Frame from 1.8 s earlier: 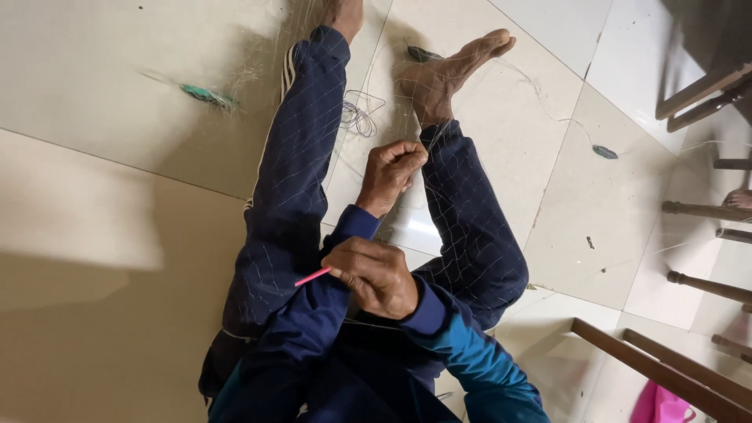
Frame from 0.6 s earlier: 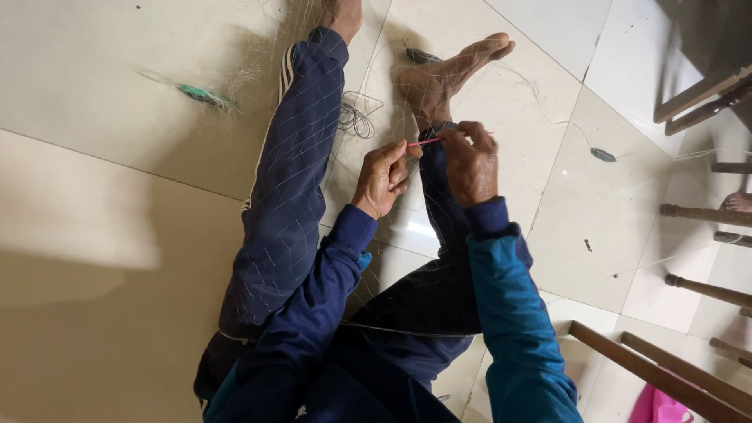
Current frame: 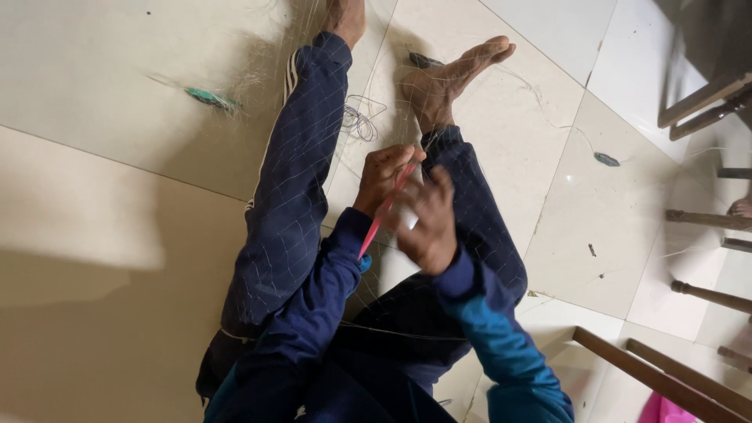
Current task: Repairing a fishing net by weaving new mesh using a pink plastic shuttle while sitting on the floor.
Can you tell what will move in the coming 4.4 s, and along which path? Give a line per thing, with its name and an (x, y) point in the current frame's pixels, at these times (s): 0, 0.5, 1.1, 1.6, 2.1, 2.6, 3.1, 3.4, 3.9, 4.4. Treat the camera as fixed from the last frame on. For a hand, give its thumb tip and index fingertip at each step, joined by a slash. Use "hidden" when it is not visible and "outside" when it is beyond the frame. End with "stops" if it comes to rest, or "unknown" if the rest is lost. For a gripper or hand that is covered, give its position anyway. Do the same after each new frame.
pink plastic netting shuttle: (387, 208) (350, 290) (541, 201) (536, 202) (531, 197) (466, 154) (423, 151) (398, 159) (390, 160) (311, 201)
clear nylon fishing net: (390, 214) (394, 213) (380, 204) (377, 209) (381, 210) (381, 211) (381, 210) (382, 210) (382, 213) (377, 205)
left hand: (408, 148)/(417, 155) (409, 149)/(422, 153) (429, 211)/(443, 210) (397, 137)/(379, 105) (373, 138)/(365, 118) (388, 157)/(386, 131) (388, 158)/(387, 139) (393, 159)/(399, 145) (390, 159)/(403, 155) (383, 180)/(393, 157)
right hand: (391, 206)/(382, 203) (350, 302)/(339, 293) (551, 197)/(552, 197) (548, 200)/(549, 197) (542, 191)/(544, 192) (468, 154)/(460, 153) (430, 148)/(422, 149) (406, 159)/(399, 154) (397, 163)/(390, 159) (321, 197)/(306, 195)

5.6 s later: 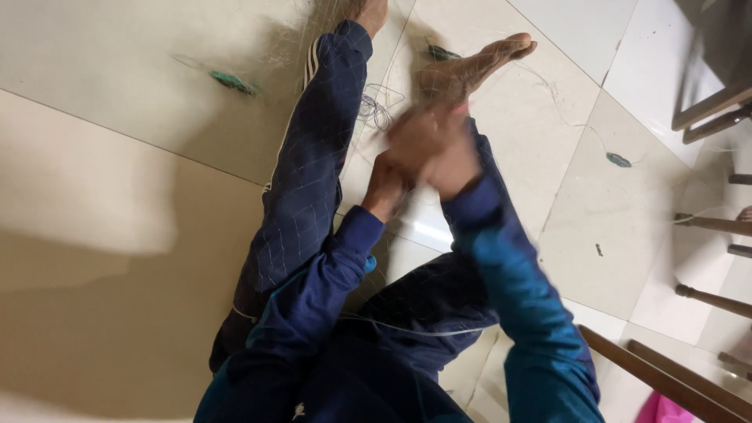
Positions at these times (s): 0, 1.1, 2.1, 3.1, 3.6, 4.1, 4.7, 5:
pink plastic netting shuttle: hidden (434, 155) (369, 241) (452, 170) (375, 235) (451, 165) (459, 157) (417, 168)
left hand: (388, 164)/(402, 155) (437, 167)/(432, 171) (421, 165)/(420, 156) (393, 152)/(389, 152) (402, 155)/(393, 160) (407, 156)/(397, 158) (409, 158)/(400, 159) (414, 159)/(405, 158)
right hand: (392, 148)/(388, 144) (442, 158)/(442, 150) (367, 238)/(351, 234) (459, 171)/(446, 170) (381, 234)/(365, 233) (458, 165)/(448, 166) (459, 155)/(448, 157) (428, 162)/(416, 160)

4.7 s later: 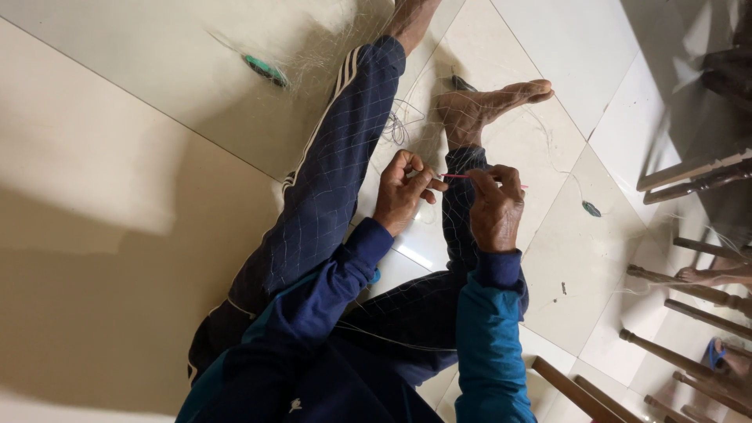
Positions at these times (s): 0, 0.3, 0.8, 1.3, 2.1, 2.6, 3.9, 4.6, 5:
pink plastic netting shuttle: (477, 179) (438, 183) (528, 143) (573, 117) (460, 267) (482, 263) (304, 186) (472, 191) (459, 196)
clear nylon fishing net: (409, 223) (410, 225) (412, 223) (411, 224) (431, 231) (429, 236) (419, 216) (415, 218) (409, 223)
left hand: (428, 172)/(420, 171) (432, 174)/(424, 171) (432, 176)/(428, 174) (431, 182)/(433, 172) (456, 187)/(452, 188) (450, 194)/(443, 200) (441, 182)/(440, 184) (438, 171)/(439, 179) (438, 167)/(440, 182)
right hand: (477, 176)/(466, 177) (449, 179)/(439, 176) (534, 139)/(529, 136) (579, 107)/(573, 107) (463, 281)/(456, 266) (475, 278)/(468, 274) (312, 206)/(297, 217) (477, 197)/(473, 189) (465, 203)/(461, 197)

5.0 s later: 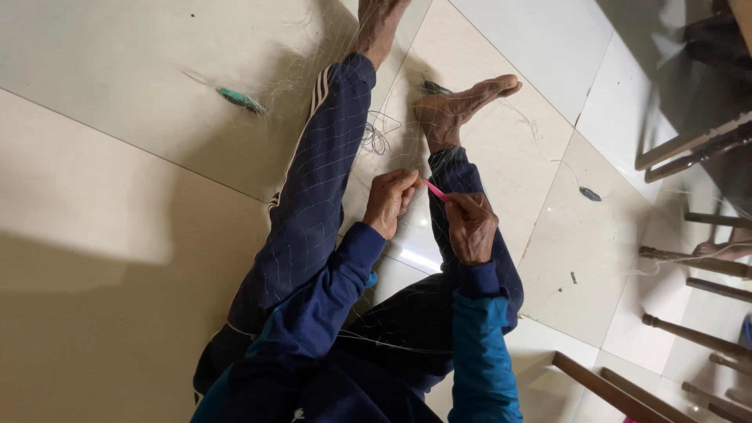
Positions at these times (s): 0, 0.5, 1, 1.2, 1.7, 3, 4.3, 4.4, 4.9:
pink plastic netting shuttle: (443, 196) (419, 166) (542, 215) (369, 357) (349, 346) (446, 173) (354, 379) (364, 373) (422, 297)
clear nylon fishing net: (397, 229) (397, 229) (397, 230) (398, 226) (393, 225) (393, 220) (380, 231) (376, 228) (367, 231)
left hand: (415, 171)/(421, 186) (414, 172)/(421, 185) (418, 175)/(424, 192) (414, 178)/(421, 195) (408, 187)/(416, 180) (399, 160)/(414, 173) (417, 183)/(419, 175) (416, 189)/(415, 171) (438, 304)/(444, 273)
right hand: (449, 202)/(445, 197) (432, 167)/(429, 156) (528, 213)/(512, 215) (382, 347)/(371, 352) (348, 349)/(341, 348) (452, 177)/(445, 173) (355, 370)/(354, 373) (368, 375)/(362, 372) (433, 313)/(431, 305)

